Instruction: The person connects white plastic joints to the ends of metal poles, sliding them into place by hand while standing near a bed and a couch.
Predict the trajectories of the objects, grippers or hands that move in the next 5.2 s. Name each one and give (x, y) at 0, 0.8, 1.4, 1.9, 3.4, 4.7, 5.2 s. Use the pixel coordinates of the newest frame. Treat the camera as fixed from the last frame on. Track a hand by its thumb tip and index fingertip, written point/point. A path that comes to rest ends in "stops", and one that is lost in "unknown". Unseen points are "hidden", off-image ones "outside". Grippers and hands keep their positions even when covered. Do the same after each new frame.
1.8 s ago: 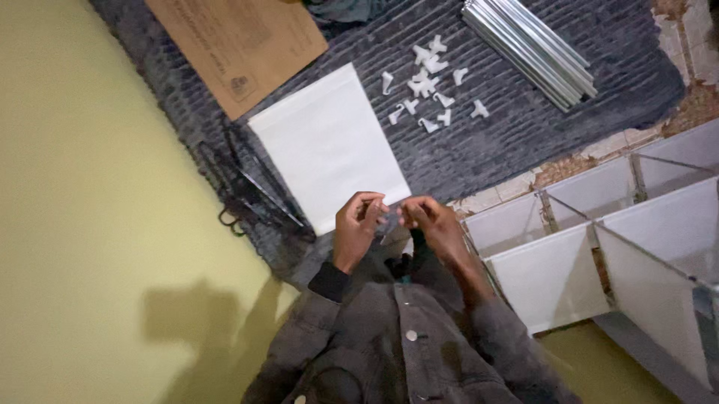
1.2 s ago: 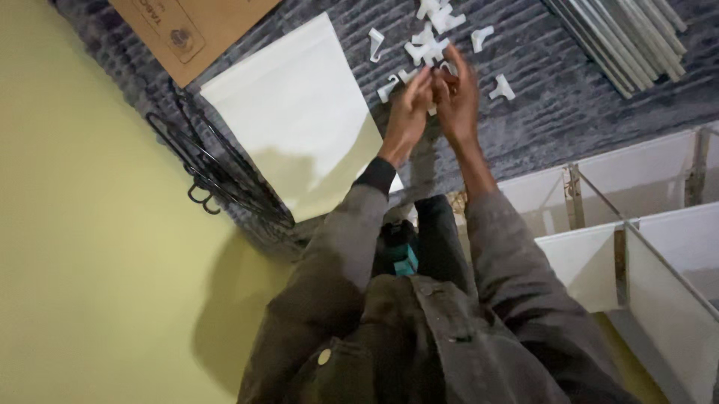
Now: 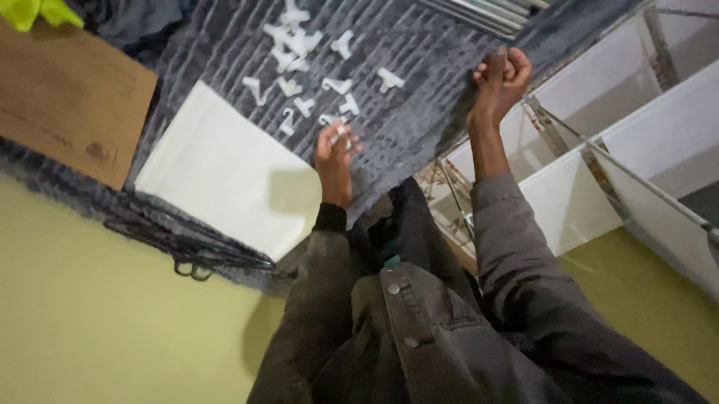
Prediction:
white plastic joint: (340, 135) (350, 157) (298, 229) (262, 385) outside outside outside
silver metal pole: hidden (411, 60) (303, 172) (270, 366) outside outside outside
left hand: (343, 135)/(342, 123) (351, 159)/(347, 146) (289, 233)/(297, 213) (272, 394)/(281, 380) outside outside outside
right hand: (503, 50)/(506, 50) (454, 94)/(458, 96) (319, 247)/(319, 229) outside/(289, 385) outside outside outside

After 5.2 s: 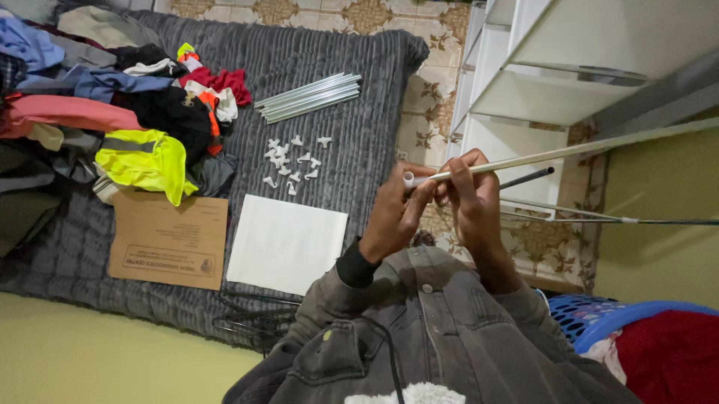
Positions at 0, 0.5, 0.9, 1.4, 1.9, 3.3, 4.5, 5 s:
white plastic joint: (412, 180) (422, 183) (414, 183) (403, 181) (415, 188) (432, 203) (417, 200) (421, 201)
silver metal pole: (573, 149) (570, 149) (568, 158) (554, 161) (564, 159) (594, 146) (592, 184) (590, 176)
left hand: (430, 182)/(431, 174) (436, 185)/(438, 172) (434, 187)/(436, 183) (421, 181)/(422, 181) (433, 185)/(433, 186) (452, 199)/(453, 201) (434, 192)/(434, 204) (441, 196)/(441, 203)
right hand: (459, 161)/(453, 173) (462, 163)/(459, 173) (457, 169)/(453, 179) (480, 170)/(472, 171) (493, 166)/(491, 175) (510, 169)/(498, 182) (480, 195)/(466, 197) (486, 188)/(473, 194)

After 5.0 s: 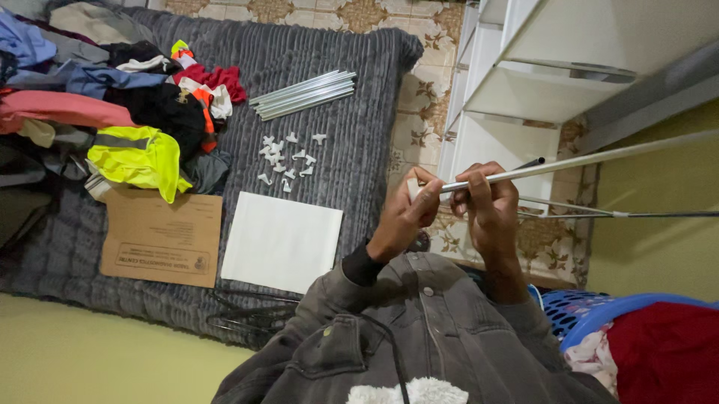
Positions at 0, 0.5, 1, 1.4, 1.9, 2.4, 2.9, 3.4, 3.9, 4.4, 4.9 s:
white plastic joint: (413, 189) (395, 173) (390, 166) (396, 172) (399, 176) (401, 179) (429, 205) (407, 178) (431, 197) (442, 197) (435, 197)
silver metal pole: (577, 162) (560, 159) (558, 148) (565, 150) (562, 159) (557, 148) (572, 128) (571, 143) (567, 133) (571, 128) (564, 153)
left hand: (433, 183)/(432, 191) (410, 165)/(411, 180) (405, 157)/(407, 172) (410, 160)/(412, 177) (418, 167)/(438, 181) (420, 164)/(460, 175) (447, 178)/(465, 165) (431, 166)/(450, 168) (437, 179)/(450, 193) (447, 178)/(470, 192) (413, 160)/(473, 183)
right hand: (477, 175)/(464, 182) (489, 166)/(472, 163) (483, 159)/(457, 169) (484, 161)/(465, 153) (510, 174)/(494, 166) (504, 166)/(492, 165) (521, 166)/(508, 167) (500, 156)/(488, 159) (500, 171)/(478, 161) (516, 157)/(504, 155) (519, 167)/(510, 169)

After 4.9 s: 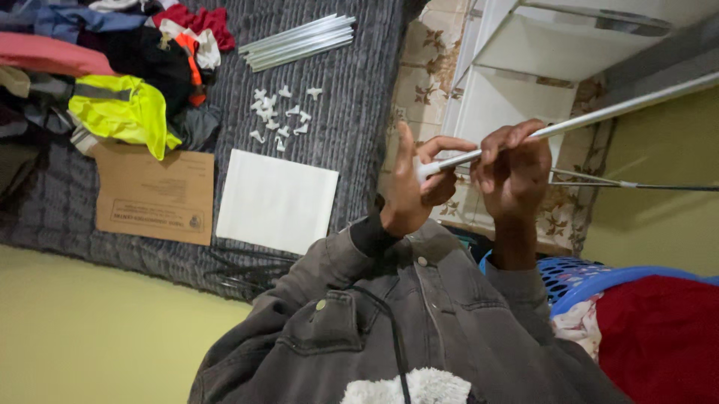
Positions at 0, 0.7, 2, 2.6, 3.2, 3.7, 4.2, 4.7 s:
white plastic joint: (425, 169) (430, 171) (412, 180) (407, 169) (402, 158) (413, 164) (423, 170) (410, 173)
silver metal pole: (575, 123) (575, 114) (569, 90) (564, 72) (549, 116) (560, 94) (572, 115) (565, 121)
left hand: (402, 126)/(468, 154) (458, 146)/(469, 159) (423, 139)/(443, 151) (420, 157)/(436, 137) (405, 134)/(420, 155) (420, 151)/(421, 157) (425, 150)/(439, 162) (418, 141)/(431, 173)
right hand: (521, 138)/(511, 140) (551, 138)/(529, 141) (504, 127)/(489, 138) (501, 119)/(475, 130) (479, 136)/(469, 138) (508, 135)/(488, 144) (517, 136)/(496, 143) (504, 143)/(480, 150)

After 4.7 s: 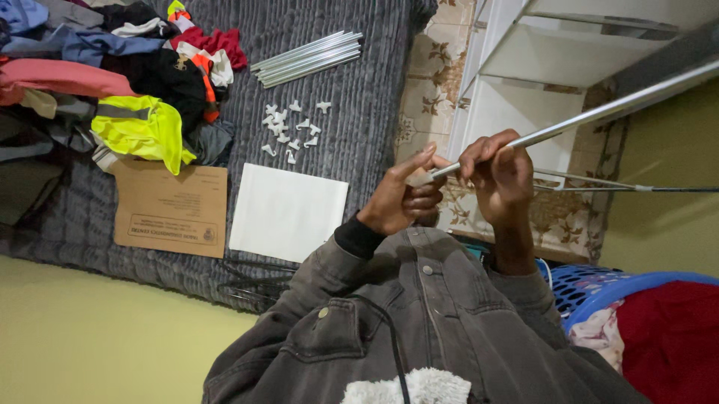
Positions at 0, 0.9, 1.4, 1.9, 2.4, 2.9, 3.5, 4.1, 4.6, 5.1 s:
white plastic joint: (420, 178) (430, 168) (453, 172) (469, 166) (447, 160) (437, 162) (442, 181) (443, 172) (431, 163) (410, 162)
silver metal pole: (573, 122) (585, 145) (600, 127) (613, 104) (593, 106) (580, 118) (580, 123) (583, 111) (580, 95) (559, 105)
left hand: (427, 147)/(440, 178) (423, 147)/(454, 164) (453, 170)/(475, 173) (458, 173)/(460, 160) (415, 146)/(441, 174) (424, 158)/(437, 192) (427, 173)/(437, 184) (450, 176)/(449, 174) (436, 165)/(443, 164) (400, 151)/(411, 163)
right hand: (513, 145)/(488, 153) (526, 157)/(498, 160) (559, 148)/(528, 159) (556, 134)/(524, 151) (554, 125)/(524, 133) (544, 131)/(514, 140) (547, 144)/(519, 157) (550, 135)/(518, 149) (533, 127)/(502, 138) (476, 135)/(467, 127)

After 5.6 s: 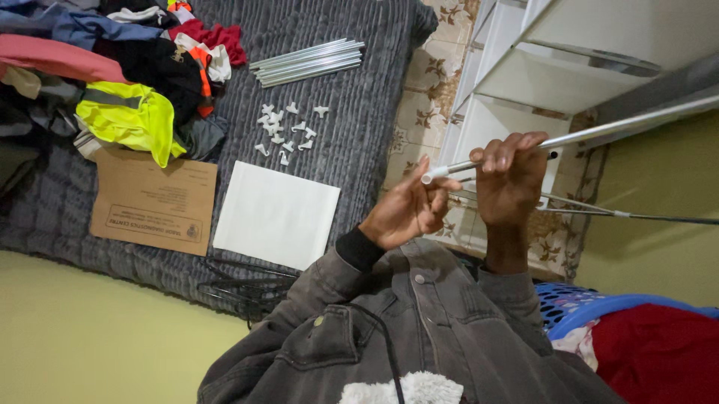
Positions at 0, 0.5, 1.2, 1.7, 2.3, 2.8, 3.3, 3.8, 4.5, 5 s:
white plastic joint: (434, 174) (445, 177) (439, 168) (449, 175) (428, 186) (423, 182) (426, 180) (394, 184) (301, 169) (255, 208)
silver metal pole: (580, 135) (588, 123) (581, 100) (564, 91) (579, 122) (584, 108) (526, 113) (452, 134) (417, 151) (363, 173)
left hand: (419, 161)/(453, 186) (432, 167)/(448, 192) (449, 169)/(457, 195) (450, 183)/(450, 160) (419, 175)/(435, 194) (428, 181)/(445, 196) (420, 191)/(424, 171) (415, 181)/(406, 169) (322, 161)/(332, 161) (367, 166)/(374, 173)
right hand: (531, 154)/(523, 150) (509, 157)/(502, 155) (501, 141)/(497, 139) (506, 139)/(497, 140) (492, 158)/(495, 150) (502, 151)/(495, 148) (488, 141)/(478, 139) (441, 144)/(427, 146) (443, 145)/(426, 145) (415, 157)/(400, 164)

